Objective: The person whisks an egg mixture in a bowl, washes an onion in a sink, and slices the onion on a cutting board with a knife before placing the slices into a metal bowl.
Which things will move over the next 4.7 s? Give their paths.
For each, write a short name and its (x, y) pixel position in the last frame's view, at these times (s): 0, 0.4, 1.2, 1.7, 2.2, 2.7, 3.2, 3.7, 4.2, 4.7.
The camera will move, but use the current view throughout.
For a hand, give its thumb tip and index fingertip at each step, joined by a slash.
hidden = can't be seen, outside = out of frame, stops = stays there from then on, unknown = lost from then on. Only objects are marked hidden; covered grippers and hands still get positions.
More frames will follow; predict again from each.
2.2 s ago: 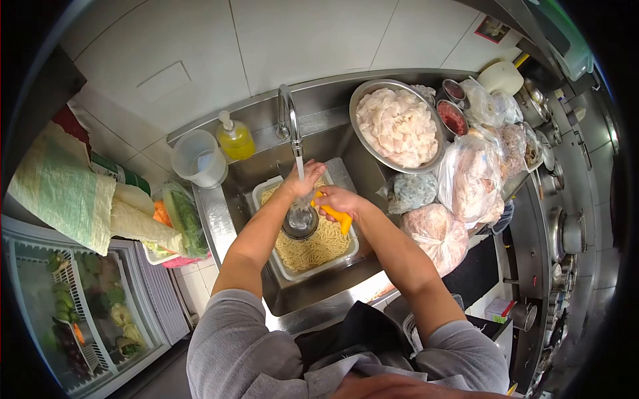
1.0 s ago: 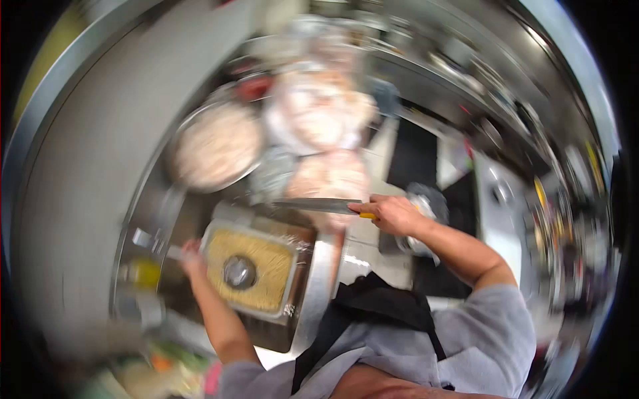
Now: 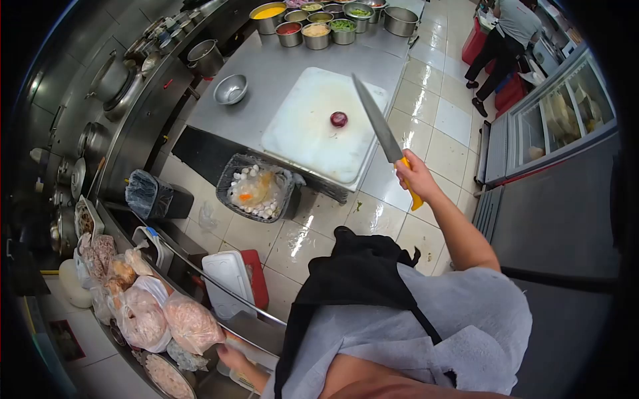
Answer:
yellow-handled chef's knife: (387, 142) (413, 152) (374, 145) (371, 144) (363, 137) (359, 129) (357, 126) (334, 126) (292, 134) (189, 145)
red onion: (338, 120) (338, 120) (351, 136) (351, 137) (351, 135) (351, 135) (342, 144) (340, 143) (301, 153) (206, 171)
left hand: (225, 342)/(224, 344) (310, 153)/(304, 143) (362, 141)/(352, 127) (359, 139)/(351, 125) (358, 137)/(349, 124) (357, 137)/(349, 124) (347, 151)/(335, 132) (353, 147)/(338, 137) (313, 153)/(294, 145) (208, 174)/(195, 165)
right hand: (396, 162)/(395, 161) (413, 161)/(409, 158) (401, 174)/(398, 167) (396, 170)/(395, 165) (387, 160)/(385, 155) (380, 151)/(378, 148) (383, 153)/(375, 142) (361, 143)/(357, 126) (318, 142)/(308, 136) (206, 148)/(208, 150)

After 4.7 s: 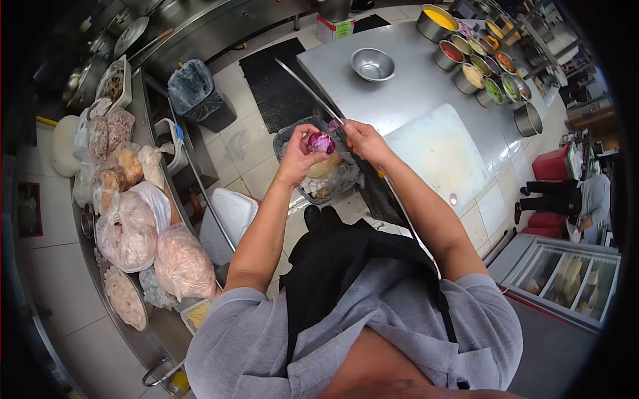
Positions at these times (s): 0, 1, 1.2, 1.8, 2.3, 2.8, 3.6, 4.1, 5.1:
yellow-handled chef's knife: (321, 103) (277, 108) (290, 96) (297, 91) (282, 109) (289, 102) (280, 117) (297, 92) (306, 109)
red onion: (321, 144) (284, 126) (291, 124) (295, 137) (293, 129) (295, 123) (293, 126) (286, 129) (288, 131)
left hand: (329, 156)/(316, 131) (297, 126)/(297, 113) (295, 128)/(297, 113) (291, 141)/(296, 129) (296, 126)/(295, 118) (301, 125)/(297, 114) (301, 133)/(296, 117) (288, 135)/(291, 117) (285, 129)/(290, 121)
right hand: (344, 126)/(337, 123) (300, 132)/(301, 111) (310, 122)/(309, 110) (315, 117)/(316, 108) (307, 134)/(315, 111) (308, 126)/(310, 111) (303, 137)/(306, 114) (316, 120)/(315, 111) (317, 127)/(314, 117)

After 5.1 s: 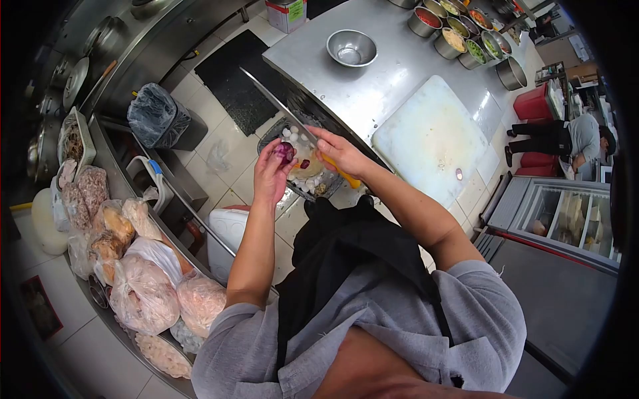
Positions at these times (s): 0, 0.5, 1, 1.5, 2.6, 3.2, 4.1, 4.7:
yellow-handled chef's knife: (298, 124) (287, 140) (308, 134) (280, 150) (262, 150) (312, 141) (464, 201) (461, 204)
red onion: (284, 153) (289, 155) (279, 160) (292, 154) (280, 158) (276, 161) (454, 191) (454, 190)
left hand: (280, 152)/(281, 140) (290, 159)/(285, 145) (269, 165)/(273, 148) (296, 157)/(291, 143) (281, 163)/(275, 150) (274, 160)/(270, 149) (449, 199)/(453, 185) (448, 196)/(450, 187)
right hand: (317, 143)/(308, 129) (309, 158)/(297, 144) (319, 148)/(313, 140) (310, 170)/(308, 140) (297, 171)/(291, 145) (320, 147)/(317, 150) (475, 234)/(475, 226) (472, 234)/(472, 227)

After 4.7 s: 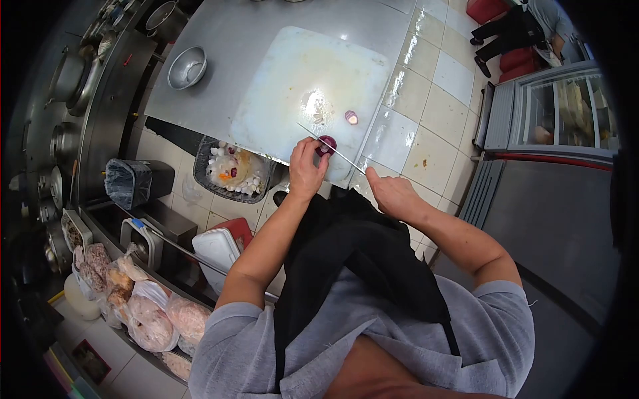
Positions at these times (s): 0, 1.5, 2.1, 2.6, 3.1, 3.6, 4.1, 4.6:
yellow-handled chef's knife: (344, 158) (361, 82) (391, 68) (392, 65) (383, 67) (377, 68) stops
red onion: (326, 146) (348, 67) (351, 67) (364, 74) (362, 72) stops
red onion half: hidden (330, 75) (299, 60) stops
left hand: (326, 155)/(319, 144) (333, 73)/(327, 61) (356, 71)/(338, 51) (375, 75)/(360, 70) (369, 75)/(367, 64) (367, 74)/(365, 65) (364, 78)/(362, 69) (365, 76)/(367, 63)
right hand: (381, 190)/(378, 180) (392, 110)/(384, 97) (403, 80)/(392, 76) (424, 84)/(414, 74) (421, 84)/(405, 72) (415, 88)/(403, 78) (410, 91)/(399, 81) (390, 78)/(383, 75)

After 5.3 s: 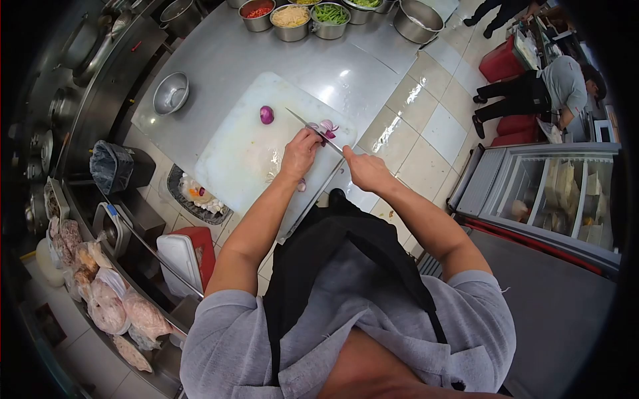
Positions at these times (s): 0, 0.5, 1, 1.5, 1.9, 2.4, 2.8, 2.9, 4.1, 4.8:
yellow-handled chef's knife: (326, 139) (322, 137) (329, 139) (330, 134) (319, 137) (312, 136) stops
red onion half: (267, 115) (267, 115) (265, 111) (310, 142) (313, 142) stops
left hand: (317, 144)/(319, 139) (315, 144)/(317, 140) (287, 124)/(284, 112) (312, 148)/(308, 135) (314, 150)/(314, 140) (313, 149)/(312, 141) (312, 150)/(310, 142) (313, 151)/(311, 143) (313, 154)/(313, 147) (307, 153)/(309, 148)
right hand: (359, 167)/(352, 155) (353, 163)/(347, 151) (348, 159)/(350, 150) (353, 157)/(352, 145) (353, 163)/(346, 152) (347, 161)/(340, 149) (343, 160)/(338, 151) stops

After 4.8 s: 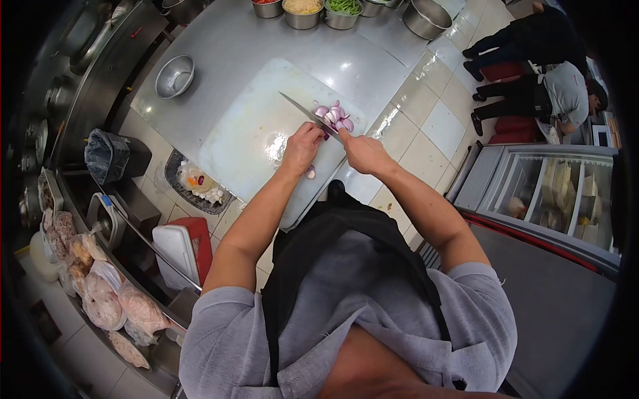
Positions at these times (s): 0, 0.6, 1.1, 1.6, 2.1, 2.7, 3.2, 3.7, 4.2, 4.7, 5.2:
yellow-handled chef's knife: (321, 124) (320, 126) (331, 121) (336, 131) (330, 136) (332, 139) (339, 125) (311, 135) (394, 149) (364, 155) (353, 153)
red onion: (334, 118) (334, 118) (334, 118) (334, 118) (334, 118) (334, 118) (334, 118) (329, 116) (343, 117) (346, 111) (335, 109)
small metal bowl: (175, 77) (175, 77) (175, 77) (184, 103) (158, 177) (157, 153) (245, 126) (261, 128) stops
left hand: (320, 140)/(322, 135) (320, 138)/(322, 133) (223, 91)/(212, 83) (192, 123)/(182, 123) (152, 197)/(166, 190) (147, 176)/(160, 166) (242, 155)/(230, 149) (320, 171)/(326, 133) (342, 140)/(333, 113) (358, 115)/(346, 100) (338, 108)/(334, 99)
right hand: (353, 151)/(348, 142) (352, 151)/(346, 140) (350, 143)/(351, 134) (353, 157)/(357, 149) (348, 159)/(350, 150) (350, 164)/(353, 154) (361, 159)/(362, 147) (344, 146)/(338, 126) (403, 165)/(406, 167) (369, 166)/(361, 163) (353, 162)/(350, 161)

